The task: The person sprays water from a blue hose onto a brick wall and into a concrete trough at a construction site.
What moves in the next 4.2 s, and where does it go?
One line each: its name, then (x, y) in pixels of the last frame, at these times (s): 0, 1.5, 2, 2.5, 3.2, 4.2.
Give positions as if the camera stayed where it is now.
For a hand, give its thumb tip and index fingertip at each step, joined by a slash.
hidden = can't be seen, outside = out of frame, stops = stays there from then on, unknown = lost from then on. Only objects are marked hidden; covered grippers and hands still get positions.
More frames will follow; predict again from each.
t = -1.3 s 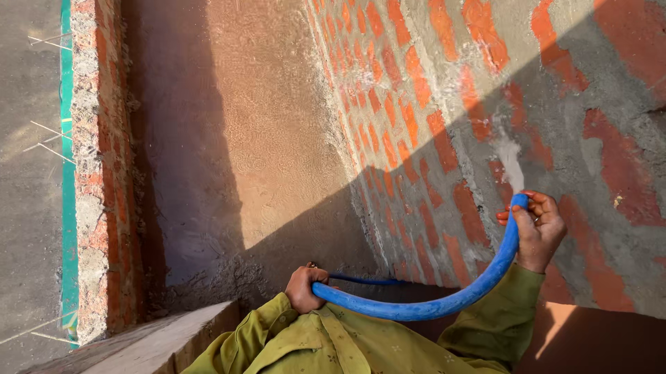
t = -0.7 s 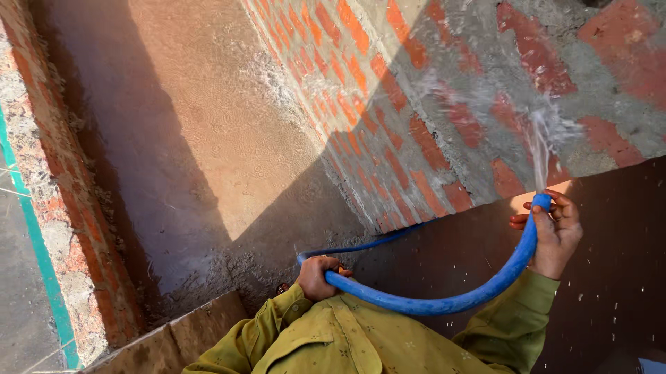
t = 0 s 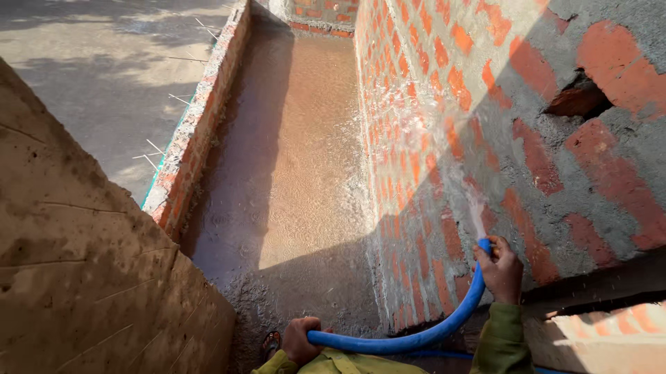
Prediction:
blue hose: (429, 337) (588, 258) outside (649, 203) (503, 260) (367, 269)
left hand: (332, 333)/(313, 337) (404, 310)/(393, 309) (514, 280)/(484, 293) (485, 322)/(464, 318) (396, 335)/(373, 326) (294, 303)/(280, 300)
right hand: (477, 246)/(487, 237) outside unknown

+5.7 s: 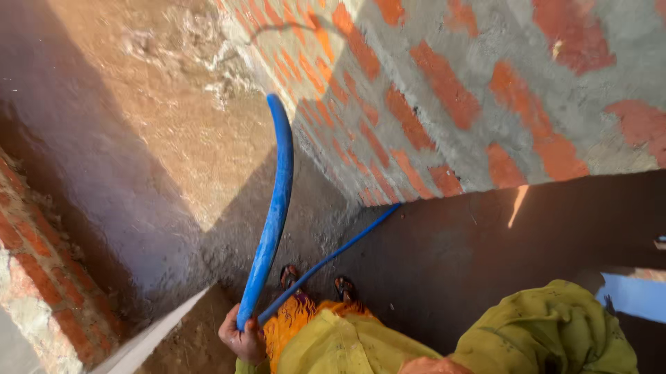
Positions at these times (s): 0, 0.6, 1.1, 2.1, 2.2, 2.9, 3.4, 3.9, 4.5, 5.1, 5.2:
blue hose: (277, 213) (238, 219) (346, 238) (354, 189) (335, 164) outside outside outside (184, 42) (175, 61) (175, 59)
left hand: (251, 315)/(251, 301) (243, 312)/(243, 298) (310, 324)/(289, 320) (322, 280)/(311, 276) (309, 261)/(299, 258) (200, 117)/(197, 124) (207, 64)/(205, 75) (212, 43)/(217, 72) (207, 78)/(221, 107) (190, 89)/(217, 124) (192, 90)/(216, 125)
right hand: outside (340, 217)/(340, 198) (349, 169)/(340, 161) (303, 41)/(304, 27) outside outside outside outside (93, 38)/(102, 42) (98, 61)/(108, 65) (98, 58)/(107, 63)

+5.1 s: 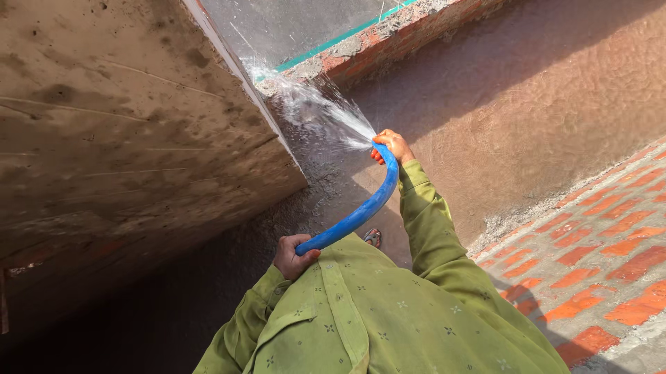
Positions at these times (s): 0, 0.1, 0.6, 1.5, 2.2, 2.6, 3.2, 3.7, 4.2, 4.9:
blue hose: (369, 209) (371, 208) (379, 212) (450, 208) (480, 159) (487, 143) (511, 151) (521, 165) (505, 174) (457, 186)
left hand: (321, 253)/(308, 258) (322, 252)/(309, 257) (329, 252)/(318, 253) (389, 234)/(377, 225) (421, 176)/(409, 183) (429, 166)/(419, 178) (447, 175)/(433, 183) (461, 191)/(443, 195) (444, 201)/(432, 203) (404, 221)/(393, 222)
right hand: (375, 136)/(376, 140) (377, 136)/(377, 140) (390, 136)/(389, 139) (482, 128)/(477, 130) (514, 98)/(510, 101) (522, 78)/(522, 81) (561, 75)/(562, 77) (560, 88)/(558, 89) (544, 100)/(543, 101) (479, 114)/(478, 115)

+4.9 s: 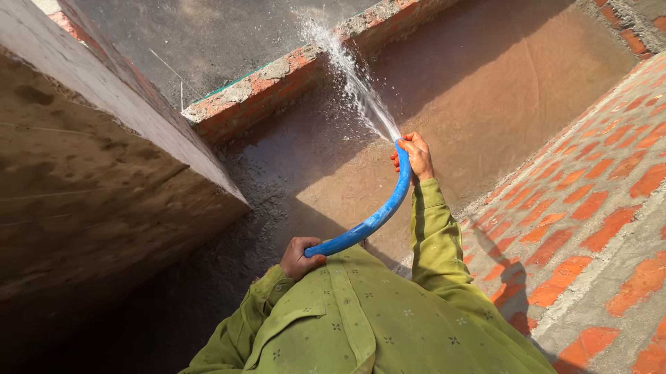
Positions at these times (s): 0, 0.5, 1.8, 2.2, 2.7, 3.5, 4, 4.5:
blue hose: (381, 216) (344, 219) (288, 218) stops
left hand: (326, 259)/(318, 258) (301, 278)/(298, 278) (278, 309)/(292, 287) (279, 309)/(291, 286) (280, 309)/(290, 287) (280, 307)/(290, 291) (277, 309)/(288, 292) (275, 308)/(286, 291)
right hand: (401, 140)/(401, 140) (343, 141)/(344, 142) (223, 130)/(222, 122) (221, 130)/(220, 122) (223, 130)/(222, 121) (228, 130)/(228, 124) (233, 135)/(234, 129) (241, 141)/(242, 137)

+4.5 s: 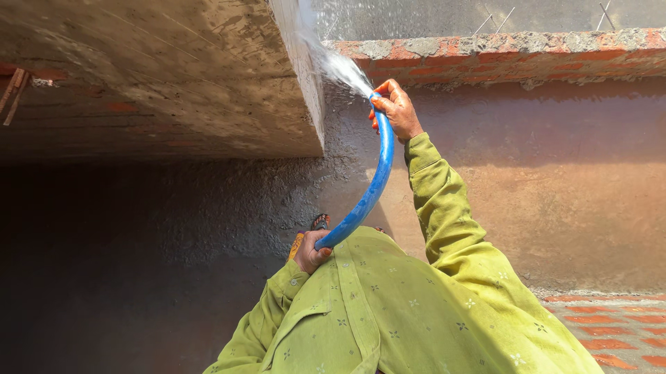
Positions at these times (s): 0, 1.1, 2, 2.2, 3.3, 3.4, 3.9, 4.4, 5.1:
blue hose: (378, 185) (382, 194) (419, 211) (421, 215) (477, 228) (493, 225) (533, 228) (544, 228) (524, 218)
left hand: (327, 253)/(336, 246) (333, 242)/(334, 243) (357, 231)/(361, 230) (358, 230)/(359, 228) (407, 229)/(393, 224) (421, 226)/(407, 221) (454, 229)/(439, 227) (452, 212)/(440, 212) (439, 196)/(426, 198)
right hand: (375, 96)/(376, 94) (397, 117)/(398, 119) (473, 144)/(472, 144) (481, 152)/(479, 153) (552, 174)/(550, 175) (564, 175)/(563, 176) (601, 184)/(602, 185) (632, 202)/(636, 205) (633, 202)/(640, 206)

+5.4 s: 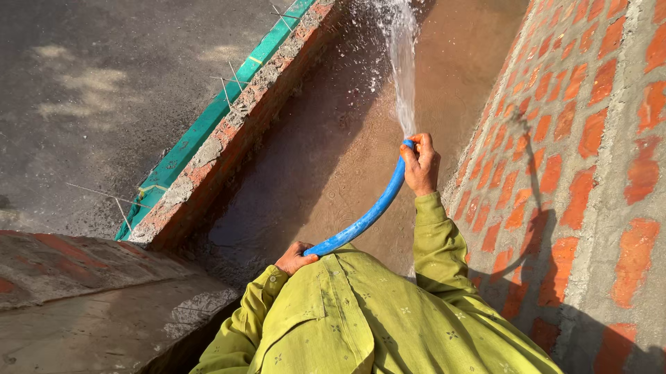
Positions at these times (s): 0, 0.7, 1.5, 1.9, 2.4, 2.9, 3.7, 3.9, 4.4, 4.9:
blue hose: (376, 212) (369, 208) (377, 208) (393, 204) (516, 236) (507, 243) (518, 225) (517, 223) (516, 219) (511, 211)
left hand: (316, 258)/(315, 258) (318, 258)/(317, 258) (321, 259)/(321, 257) (333, 253)/(330, 253) (419, 288)/(399, 283) (416, 287)/(398, 277) (424, 279)/(409, 274) (425, 278)/(408, 273) (427, 274)/(409, 267) (428, 268)/(408, 264)
right hand: (403, 145)/(409, 141) (390, 137)/(398, 134) (399, 139)/(406, 138) (420, 130)/(426, 126) (578, 125)/(589, 119) (568, 135)/(582, 136) (571, 126)/(586, 128) (569, 125)/(584, 126) (570, 123)/(586, 126) (557, 118)/(570, 120)

